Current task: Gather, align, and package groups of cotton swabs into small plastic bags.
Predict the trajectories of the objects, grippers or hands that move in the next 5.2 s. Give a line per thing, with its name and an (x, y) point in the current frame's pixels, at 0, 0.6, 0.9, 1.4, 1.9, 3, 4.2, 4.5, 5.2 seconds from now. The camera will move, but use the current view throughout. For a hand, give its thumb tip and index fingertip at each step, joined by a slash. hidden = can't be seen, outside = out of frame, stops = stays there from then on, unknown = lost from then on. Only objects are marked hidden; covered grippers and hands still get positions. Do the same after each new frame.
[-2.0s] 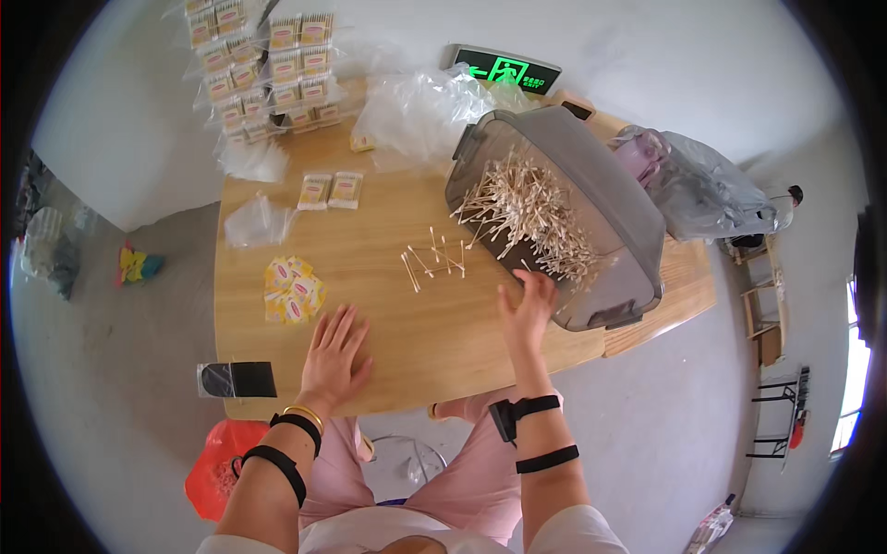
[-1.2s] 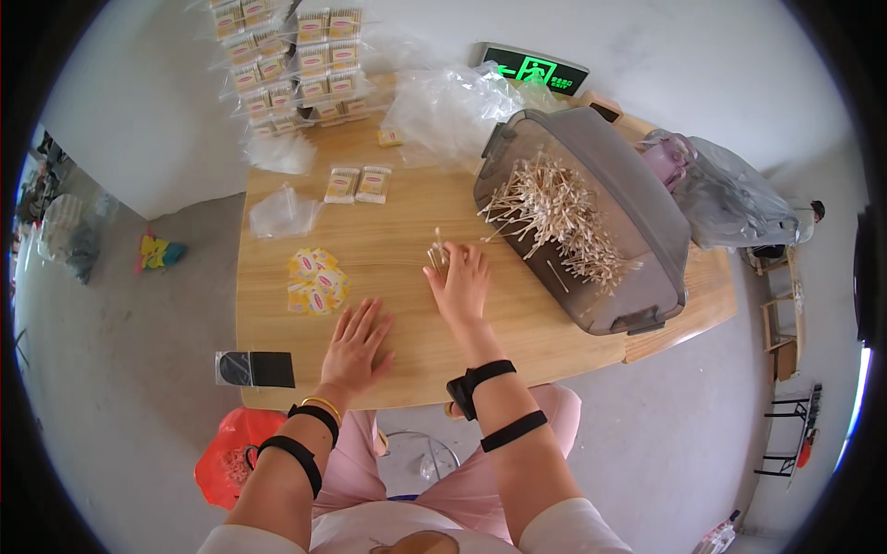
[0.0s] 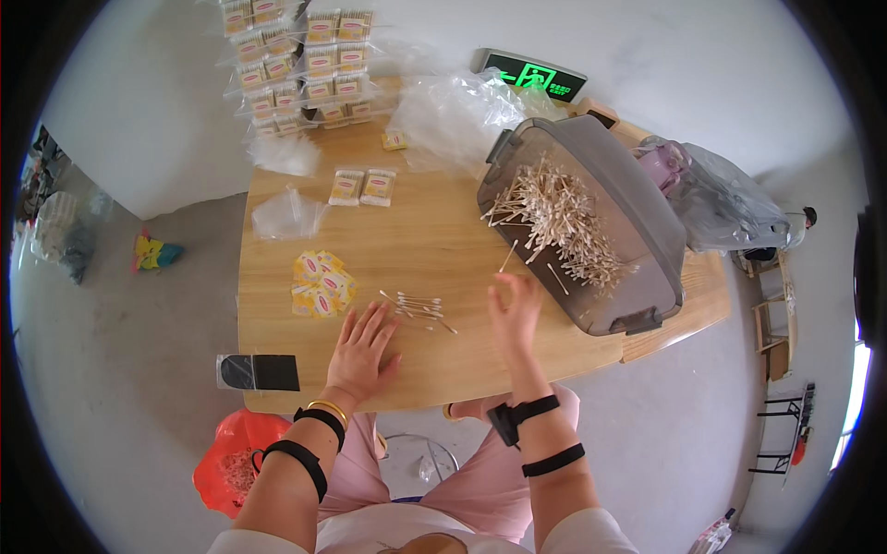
bunch of cotton swabs: (417, 307) (417, 307) (417, 307) (417, 307) (417, 307) (430, 301) (420, 319) (418, 324) (423, 327)
single cotton swab: (557, 278) (490, 275) (464, 274) (470, 294) (432, 297) hidden hidden hidden hidden
single cotton swab: (509, 255) (509, 255) (505, 262) (500, 272) (442, 290) hidden hidden hidden hidden
left hand: (397, 357)/(395, 320) (394, 356)/(393, 318) (392, 357)/(392, 319) (393, 358)/(392, 319) (396, 357)/(395, 319) (413, 337)/(412, 291) (417, 350)/(415, 296) (415, 348)/(404, 292) (414, 365)/(406, 313)
right hand: (489, 292)/(499, 279) (503, 261)/(515, 266) (477, 271)/(491, 270) (494, 282)/(503, 284) (446, 297)/(446, 286) (463, 320)/(467, 319) (439, 276)/(427, 268) (434, 293)/(423, 283) (470, 302)/(467, 295)

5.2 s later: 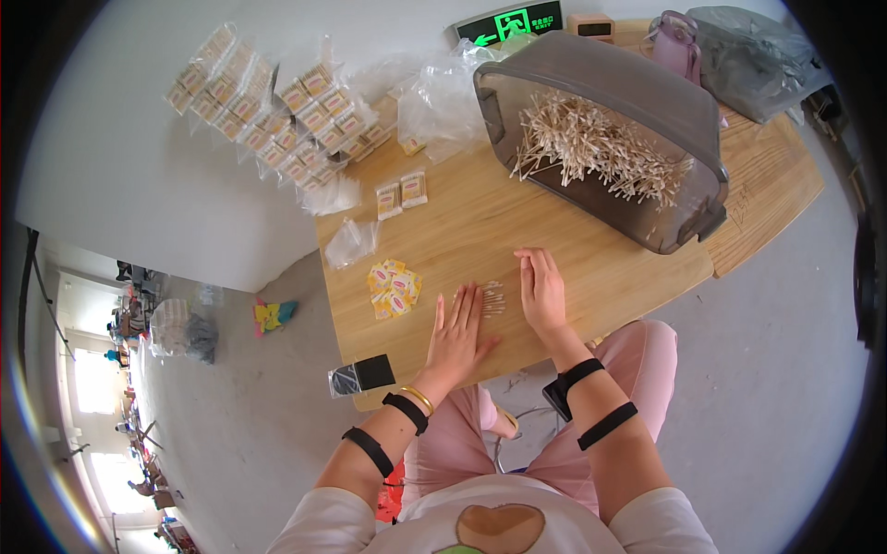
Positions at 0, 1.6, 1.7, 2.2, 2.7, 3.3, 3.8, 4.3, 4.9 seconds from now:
bunch of cotton swabs: (492, 298) (473, 300) stops
left hand: (498, 337)/(475, 291) (490, 323)/(456, 277) (488, 319)/(456, 278) (455, 308)/(436, 278) (443, 320)/(437, 297) stops
right hand: (525, 260)/(520, 254) (476, 276)/(469, 266) (513, 263)/(505, 254) (520, 269)/(515, 259) (495, 325)/(483, 313) (494, 326)/(480, 308) (494, 326)/(478, 303) (492, 328)/(475, 299) (485, 324)/(475, 293)

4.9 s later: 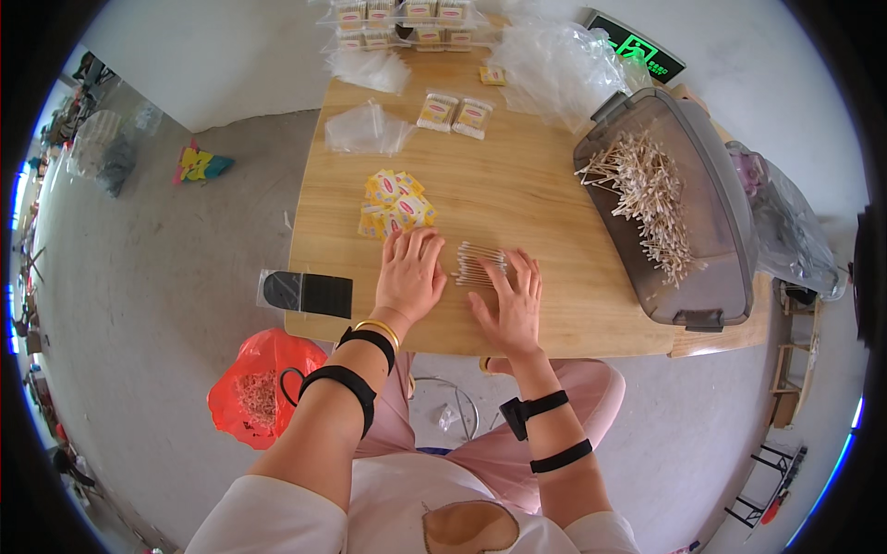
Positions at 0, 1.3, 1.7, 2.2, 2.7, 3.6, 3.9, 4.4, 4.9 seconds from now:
single cotton swab: hidden hidden hidden hidden hidden (485, 412) (465, 408) (464, 427) hidden
left hand: (434, 270)/(440, 243) (435, 270)/(440, 241) (438, 274)/(451, 256) (438, 274)/(453, 258) (444, 270)/(447, 256) (474, 402)/(470, 390) (456, 406)/(449, 404) (453, 433)/(447, 419) (247, 407)/(243, 404)
right hand: (473, 294)/(483, 260) (490, 280)/(495, 261) (487, 264)/(489, 260) (483, 260)/(483, 259) (501, 294)/(506, 294) (497, 413)/(501, 409) (474, 421)/(485, 415) (479, 435)/(484, 425) (521, 401)/(519, 395)

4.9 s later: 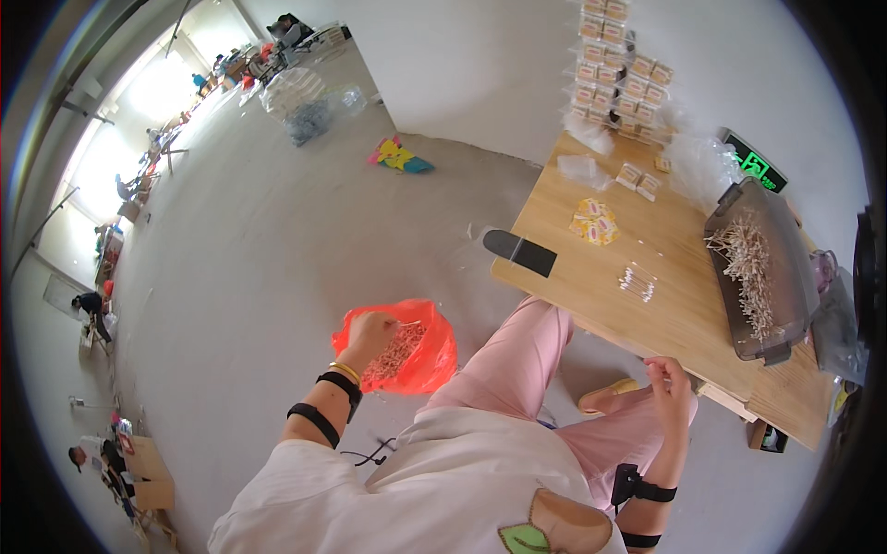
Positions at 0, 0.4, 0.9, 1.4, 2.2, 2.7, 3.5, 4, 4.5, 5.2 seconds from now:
left hand: (400, 325)/(396, 323) (455, 304)/(450, 301) (631, 272)/(633, 260) (640, 256)/(640, 254) (620, 276)/(625, 262) (621, 302)/(616, 258) (614, 294)/(616, 254) (597, 285)/(607, 264) (599, 285)/(608, 270) (599, 289)/(608, 273)
right hand: (652, 367)/(650, 366) (651, 360)/(650, 358) (657, 378)/(656, 376) (669, 375)/(666, 375) (659, 346)/(664, 335) (618, 304)/(646, 278) (609, 301)/(638, 277) (620, 316)/(628, 295) stops

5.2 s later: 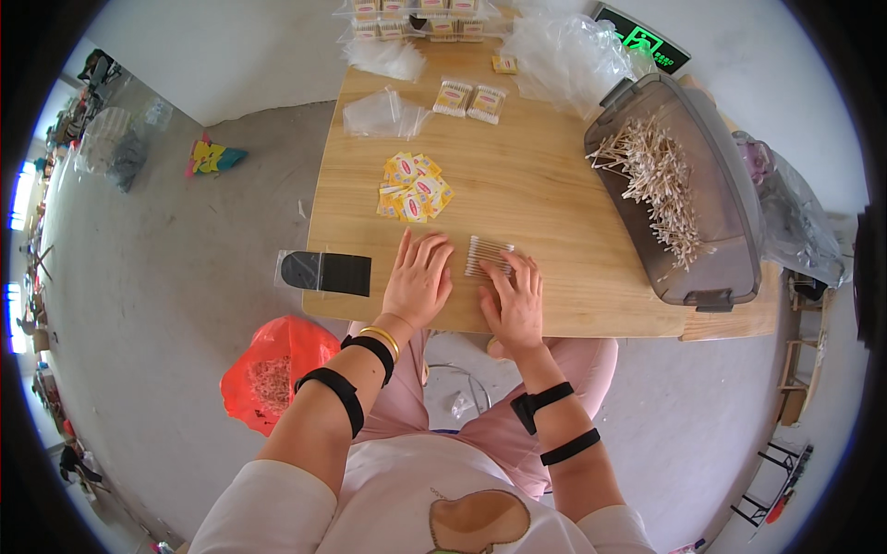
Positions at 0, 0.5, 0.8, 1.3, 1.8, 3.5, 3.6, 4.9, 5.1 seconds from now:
left hand: (444, 272)/(450, 248) (445, 271)/(450, 247) (446, 272)/(451, 248) (446, 272)/(451, 248) (445, 272)/(451, 248) (470, 290)/(471, 242) (473, 291)/(473, 242) (472, 276)/(450, 220) (478, 290)/(459, 234)
right hand: (485, 292)/(487, 262) (495, 264)/(493, 255) (496, 262)/(491, 257) (497, 263)/(494, 255) (499, 256)/(495, 250) (488, 269)/(492, 264) (488, 269)/(493, 264) (485, 291)/(525, 245) (467, 288)/(502, 242)

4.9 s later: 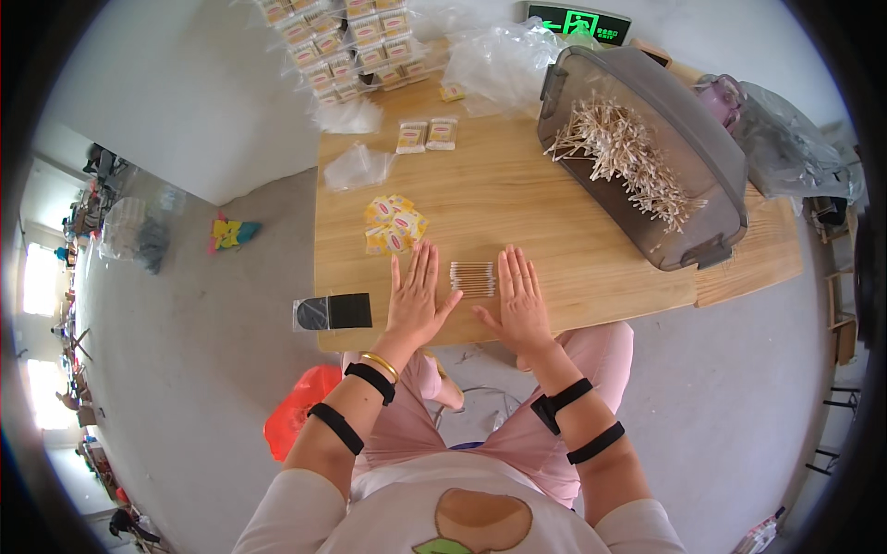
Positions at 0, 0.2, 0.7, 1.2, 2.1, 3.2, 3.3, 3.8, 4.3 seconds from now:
bunch of cotton swabs: (473, 278) (468, 280) (467, 278) (468, 279) (468, 284) (468, 284) (468, 284) (467, 282) (424, 291)
yellow paper label: hidden hidden hidden hidden (418, 255) (448, 271) (449, 271) (455, 270) (421, 280)
left hand: (464, 293)/(434, 246) (474, 305)/(446, 258) (473, 293)/(449, 250) (424, 258)/(409, 235) (408, 253)/(408, 240) (452, 274)/(443, 262) (453, 274)/(443, 262) (459, 273)/(448, 262) (353, 284)/(347, 277)
right hand: (479, 303)/(506, 252) (465, 305)/(487, 255) (461, 302)/(481, 254) (458, 302)/(482, 253) unknown

